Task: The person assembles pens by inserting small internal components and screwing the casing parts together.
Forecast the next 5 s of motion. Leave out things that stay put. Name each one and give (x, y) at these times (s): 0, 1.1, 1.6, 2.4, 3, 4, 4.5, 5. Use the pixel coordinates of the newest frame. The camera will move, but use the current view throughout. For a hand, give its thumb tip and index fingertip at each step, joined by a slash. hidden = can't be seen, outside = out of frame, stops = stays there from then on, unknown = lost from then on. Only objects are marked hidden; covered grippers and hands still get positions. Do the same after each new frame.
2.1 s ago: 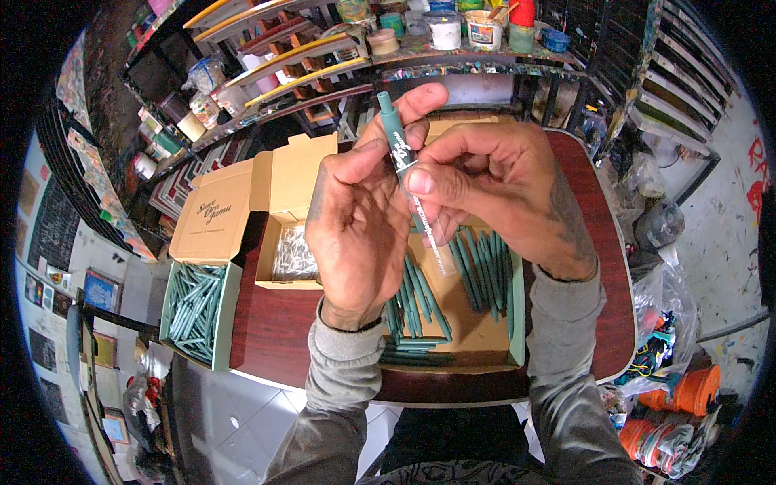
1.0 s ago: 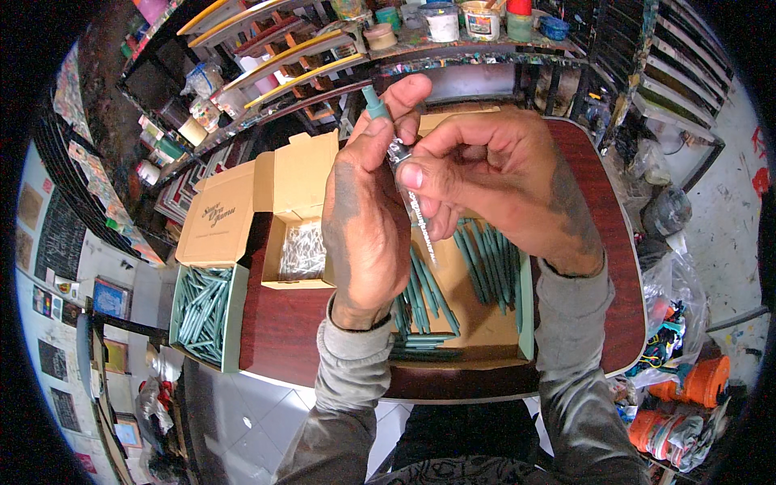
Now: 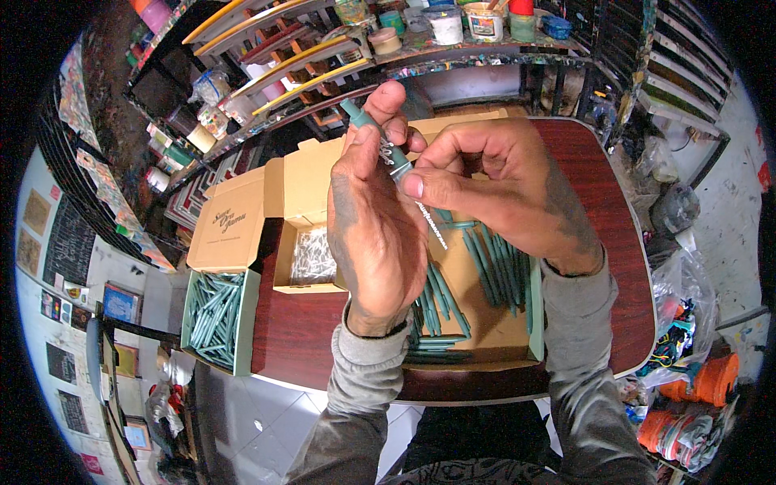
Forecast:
clear transfer film strip: (428, 218) (428, 221) (428, 221) (425, 222) (429, 222) (424, 213) (428, 209) (432, 203)
left hand: (347, 163)/(385, 96) (326, 154)/(395, 99) (347, 152)/(406, 93) (337, 167)/(372, 106) (328, 166)/(381, 105) (326, 163)/(370, 98) (320, 162)/(371, 97) (393, 150)/(389, 91)
right hand: (417, 191)/(420, 189) (430, 199)/(429, 205) (426, 196)/(429, 201) (413, 192)/(423, 197) (417, 196)/(433, 202) (415, 188)/(418, 183) (416, 185)/(420, 177) (424, 177)/(427, 169)

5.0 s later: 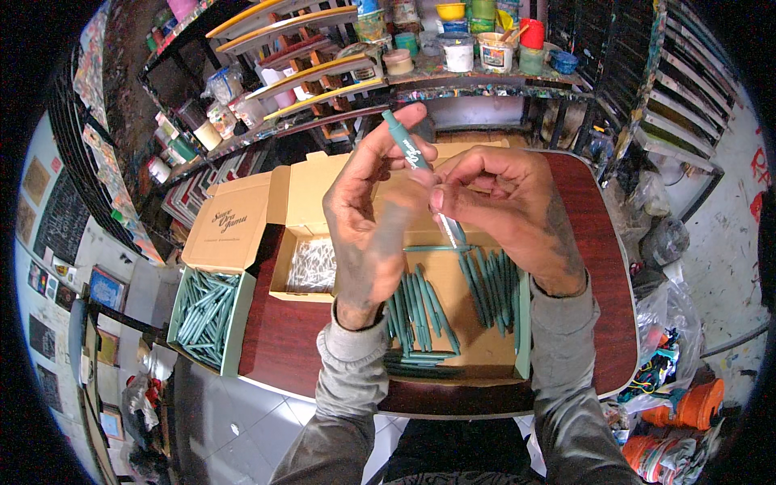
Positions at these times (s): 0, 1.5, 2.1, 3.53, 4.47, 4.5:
teal pen with white lettering: (423, 175) (401, 192) (396, 184) (374, 162) (357, 159) (356, 158)
clear transfer film strip: (445, 223) (419, 240) (419, 223) (408, 188) (393, 188) (392, 185)
left hand: (419, 172)/(418, 117) (373, 152)/(382, 132) (380, 148)/(380, 129) (351, 141)/(345, 111) (322, 135)/(316, 112) (321, 136)/(313, 112)
right hand: (441, 199)/(443, 192) (417, 219)/(417, 211) (412, 226)/(414, 213) (412, 226)/(432, 216) (408, 219)/(410, 192) (409, 219)/(412, 195)

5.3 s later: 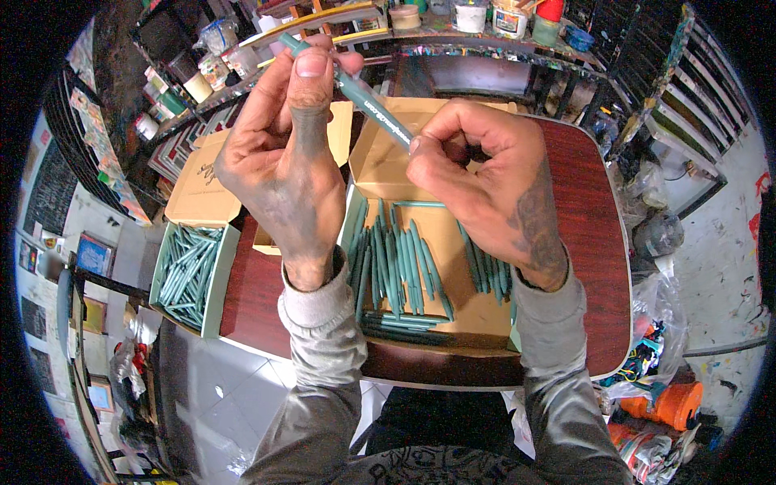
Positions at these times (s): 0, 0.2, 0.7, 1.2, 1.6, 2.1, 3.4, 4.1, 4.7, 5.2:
teal pen with white lettering: (349, 87) (346, 92) (336, 91) (339, 90) (335, 94) (335, 96) (338, 70) (350, 80) stops
clear transfer film strip: (393, 127) (389, 131) (386, 131) (389, 129) (385, 132) (384, 139) (384, 126) (396, 139) (403, 158) (410, 162)
left hand: (311, 56)/(309, 41) (300, 62)/(308, 45) (296, 68)/(301, 46) (292, 66)/(307, 48) (290, 63)/(298, 48) (289, 67)/(297, 47) (370, 81)/(370, 75) (374, 88)/(373, 78) stops
right hand: (412, 159)/(422, 159) (414, 163)/(428, 168) (412, 158)/(420, 162) (414, 161)/(422, 166) (412, 169)/(417, 169) (409, 173)/(421, 176) (419, 148)/(425, 142) (417, 152)/(431, 153) (417, 171)/(433, 163) (427, 167)/(436, 162)

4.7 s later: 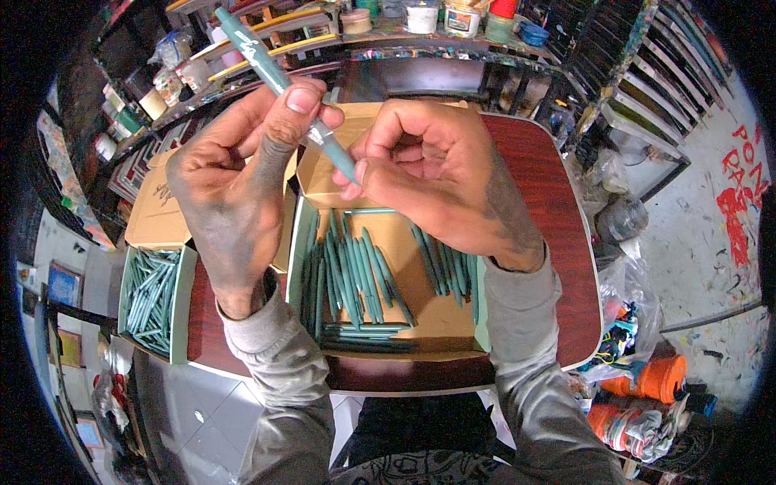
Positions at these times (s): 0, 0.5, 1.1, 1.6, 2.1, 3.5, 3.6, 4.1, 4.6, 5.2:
teal pen with white lettering: (289, 96) (289, 95) (282, 94) (277, 94) (271, 93) (280, 79) (283, 79) (288, 79) (315, 77) (301, 76)
clear transfer film strip: (344, 167) (353, 170) (357, 177) (362, 184) (360, 180) hidden hidden hidden hidden hidden
left hand: (305, 96)/(308, 83) (309, 96)/(312, 87) (302, 95)/(307, 87) (299, 91)/(304, 86) (290, 92)/(297, 85) (308, 88)/(313, 79) (313, 86)/(315, 78) (316, 90)/(320, 80) (344, 107)/(341, 84) (334, 91)/(341, 82)
right hand: (358, 180)/(376, 170) (372, 175)/(380, 169) (371, 181)/(383, 176) (372, 189)/(383, 182) (387, 179)/(398, 178) (354, 157)/(365, 145) (356, 157)/(366, 147) (355, 164)/(365, 148) (361, 148)/(376, 139) (359, 154)/(353, 142)

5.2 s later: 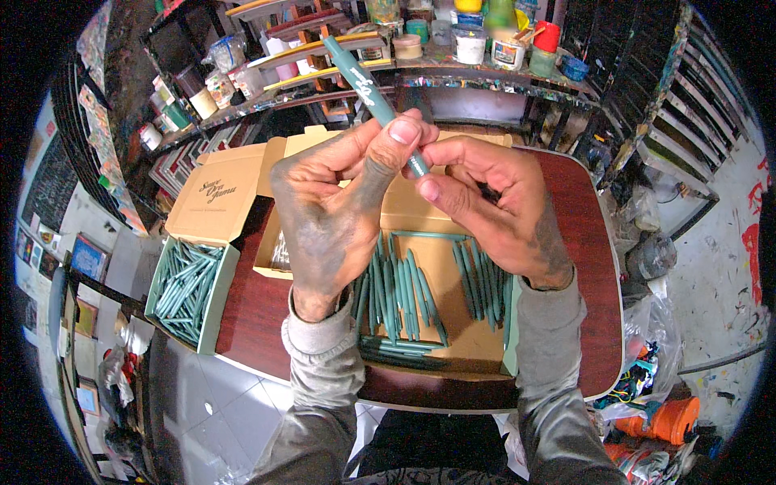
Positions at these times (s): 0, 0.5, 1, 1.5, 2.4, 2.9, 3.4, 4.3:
teal pen with white lettering: (380, 107) (417, 102) (377, 119) (361, 151) (321, 408) (351, 432) outside (473, 367)
left hand: (413, 127)/(416, 117) (446, 150)/(443, 120) (392, 121)/(407, 134) (332, 105)/(349, 109) (320, 415)/(329, 363) (345, 444)/(359, 415) outside (488, 360)/(483, 357)
right hand: (427, 183)/(419, 171) (448, 185)/(437, 188) (420, 195)/(414, 198) (417, 219)/(421, 219) (636, 399)/(623, 387) (590, 432)/(599, 424) (512, 462)/(523, 451) outside

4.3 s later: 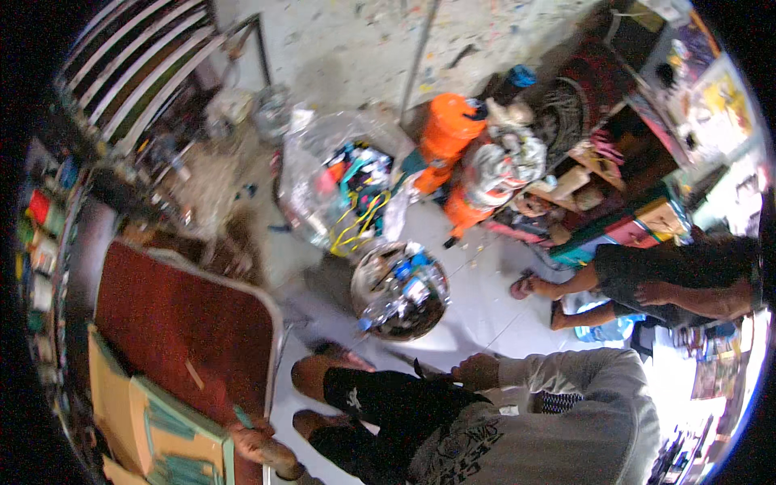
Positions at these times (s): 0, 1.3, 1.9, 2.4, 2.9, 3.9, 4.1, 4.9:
teal pen with white lettering: (249, 424) (180, 370) (193, 361) (215, 346) (276, 373) outside outside (224, 480)
left hand: (242, 413)/(245, 410) (186, 380)/(178, 369) (197, 378)/(189, 366) (216, 365)/(218, 353) (292, 403)/(293, 385) outside outside outside/(249, 470)
right hand: (460, 385)/(464, 377) (675, 90)/(678, 91) (680, 110)/(683, 112) unknown

